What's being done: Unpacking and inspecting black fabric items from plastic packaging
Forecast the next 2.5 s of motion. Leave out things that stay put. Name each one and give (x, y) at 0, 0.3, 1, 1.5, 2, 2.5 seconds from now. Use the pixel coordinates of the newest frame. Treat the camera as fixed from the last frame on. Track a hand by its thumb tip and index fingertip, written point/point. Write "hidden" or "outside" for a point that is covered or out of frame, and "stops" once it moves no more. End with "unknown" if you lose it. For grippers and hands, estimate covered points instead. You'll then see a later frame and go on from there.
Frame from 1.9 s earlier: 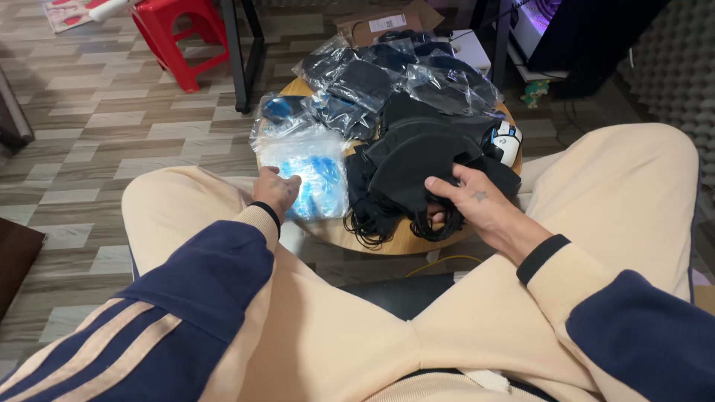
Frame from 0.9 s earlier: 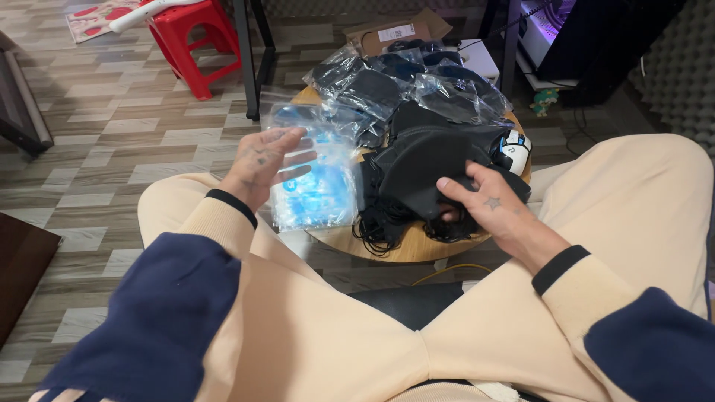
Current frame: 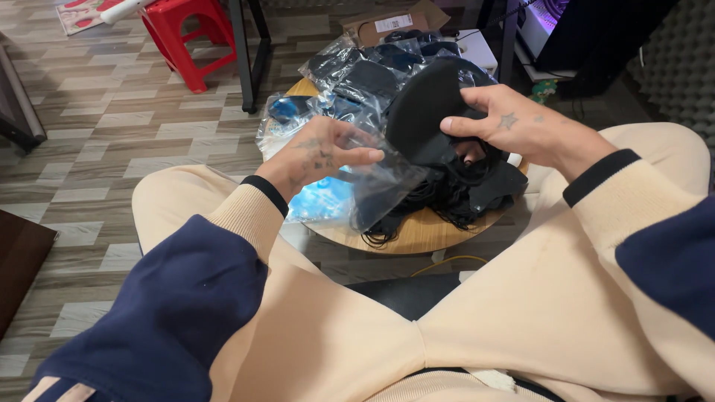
stack of black face masks: (428, 112) (416, 134) (396, 173) (405, 151) (402, 146) (393, 141)
clear plastic bag: (378, 181) (384, 176) (396, 171) (404, 152) (404, 146) (400, 141)
left hand: (386, 161)/(378, 149) (394, 158)/(387, 151) (430, 155)/(424, 116) (389, 141)/(375, 134) (395, 134)/(387, 130) (376, 127)/(368, 126)
right hand: (443, 127)/(438, 115) (426, 147)/(436, 146) (414, 154)/(413, 148) (444, 147)/(448, 137) (413, 145)/(430, 145) (460, 138)/(469, 129)

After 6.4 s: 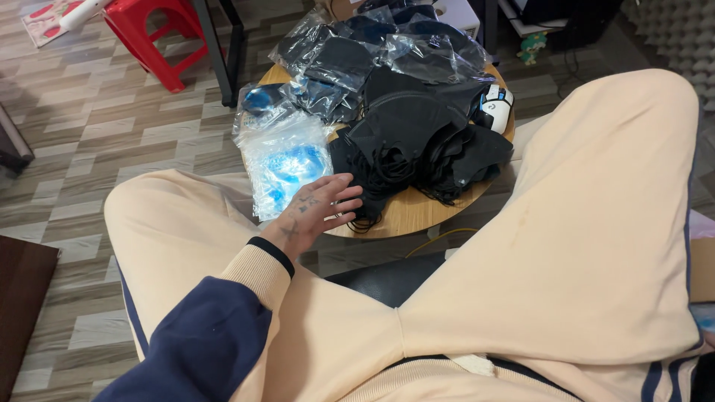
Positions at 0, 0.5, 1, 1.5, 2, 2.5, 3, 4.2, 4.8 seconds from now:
black face mask: (402, 125) (402, 125) (402, 125) (402, 125) (402, 125) (406, 123) (389, 171) (351, 196) (348, 193)
left hand: (347, 176)/(349, 178) (345, 176)/(345, 178) (339, 179)/(346, 183) (344, 192)/(350, 192) (349, 194)/(356, 193) (353, 194)/(361, 194) (353, 159)/(358, 166) (343, 182)/(335, 186) (333, 175)/(328, 183)

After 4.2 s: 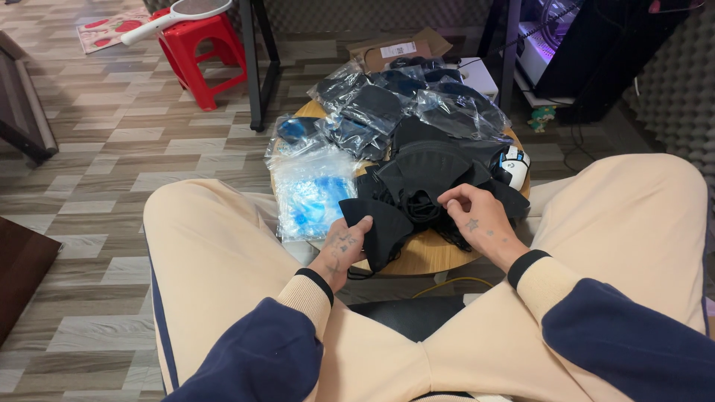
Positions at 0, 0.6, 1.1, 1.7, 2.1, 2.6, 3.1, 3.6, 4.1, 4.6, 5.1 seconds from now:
black face mask: (425, 168) (425, 168) (425, 168) (428, 167) (443, 166) (399, 225) (401, 231) (401, 228) (403, 231) (403, 237) (380, 228)
left hand: (378, 212)/(364, 215) (370, 204)/(359, 211) (364, 206)/(352, 211) (365, 204)/(353, 212) (363, 197)/(349, 203) (386, 198)/(384, 209) (397, 189)/(380, 210) (366, 187)/(380, 180) (374, 192)/(392, 194) (413, 215)/(403, 223) (364, 206)/(354, 214)
right hand: (451, 204)/(440, 200) (452, 202)/(440, 199) (444, 190)/(440, 182) (459, 165)/(460, 153) (483, 152)/(479, 144) (426, 217)/(427, 210) (426, 221)/(430, 215) (428, 216)/(420, 219) (427, 215)/(419, 225) (422, 216)/(416, 221) (442, 207)/(439, 200)

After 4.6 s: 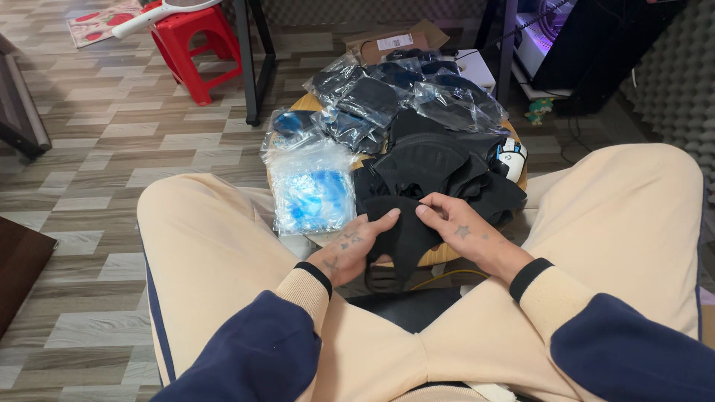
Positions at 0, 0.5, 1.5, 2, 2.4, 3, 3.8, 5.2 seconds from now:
black face mask: (400, 229) (377, 221) (376, 219) (375, 218) (373, 215) hidden hidden hidden
black face mask: (422, 160) (422, 160) (422, 160) (433, 155) (431, 187) (396, 220) (397, 222) (379, 225)
left hand: (410, 207)/(400, 216) (361, 199)/(351, 208) (364, 197)/(353, 205) (363, 196)/(352, 204) (361, 195)/(350, 203) (363, 161)/(368, 185) (365, 183)/(384, 182) (371, 207)/(362, 213)
right hand: (419, 208)/(413, 214) (439, 199)/(437, 193) (447, 161)/(450, 150) (469, 137)/(465, 132) (454, 170)/(448, 167) (423, 208)/(426, 207) (420, 208)/(410, 214) (428, 185)/(428, 173)

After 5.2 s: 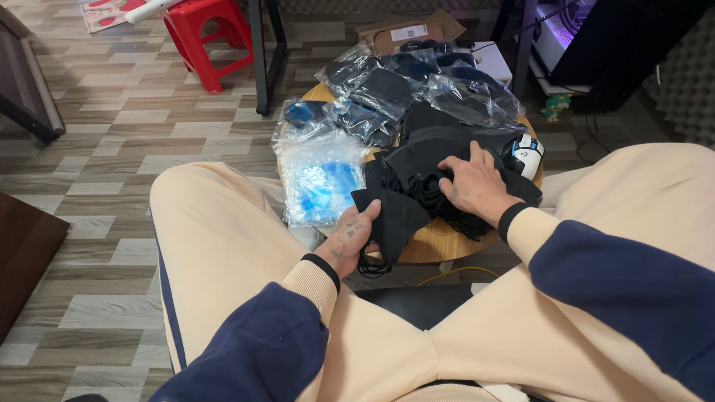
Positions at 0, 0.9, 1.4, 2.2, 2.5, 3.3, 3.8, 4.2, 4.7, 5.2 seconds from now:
black face mask: (433, 154) (440, 197) (411, 215) (409, 218) (411, 217) (394, 220) (389, 217) stops
left hand: (384, 200)/(374, 206) (376, 181)/(366, 192) (396, 192)/(397, 193) (386, 172)/(407, 178) (379, 178)/(398, 175) (377, 201)/(371, 209) (373, 199)/(366, 205) stops
right hand: (442, 180)/(443, 167) (460, 178)/(454, 170) (436, 201)/(439, 198) (432, 203)/(425, 209) (435, 201)/(425, 209) (433, 211)/(427, 211) (436, 214)/(428, 212) (438, 216)/(430, 213) (448, 185)/(444, 181) (444, 182)/(442, 170)

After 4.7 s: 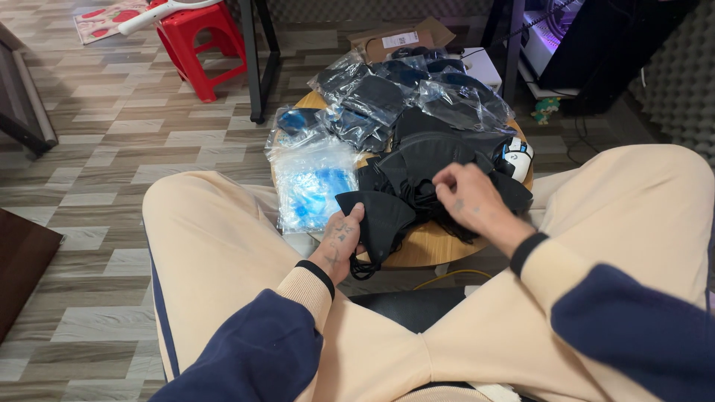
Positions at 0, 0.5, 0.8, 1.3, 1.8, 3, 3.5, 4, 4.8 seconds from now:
black face mask: (425, 156) (425, 156) (425, 156) (429, 159) (433, 188) (400, 223) (400, 221) (383, 224) (378, 224)
left hand: (362, 203)/(356, 209) (361, 202)/(355, 210) (361, 203)/(355, 210) (361, 200)/(354, 208) (359, 195)/(353, 200) (365, 177)/(387, 179) (366, 175)/(391, 175) (363, 198)/(355, 209) (363, 196)/(354, 203)
right hand: (439, 189)/(436, 185) (436, 186)/(434, 174) (440, 181)/(435, 174) (456, 155)/(457, 142) (456, 177)/(452, 170) (430, 209)/(421, 218) (425, 203)/(416, 214) (425, 209)/(424, 207) (441, 186)/(440, 177)

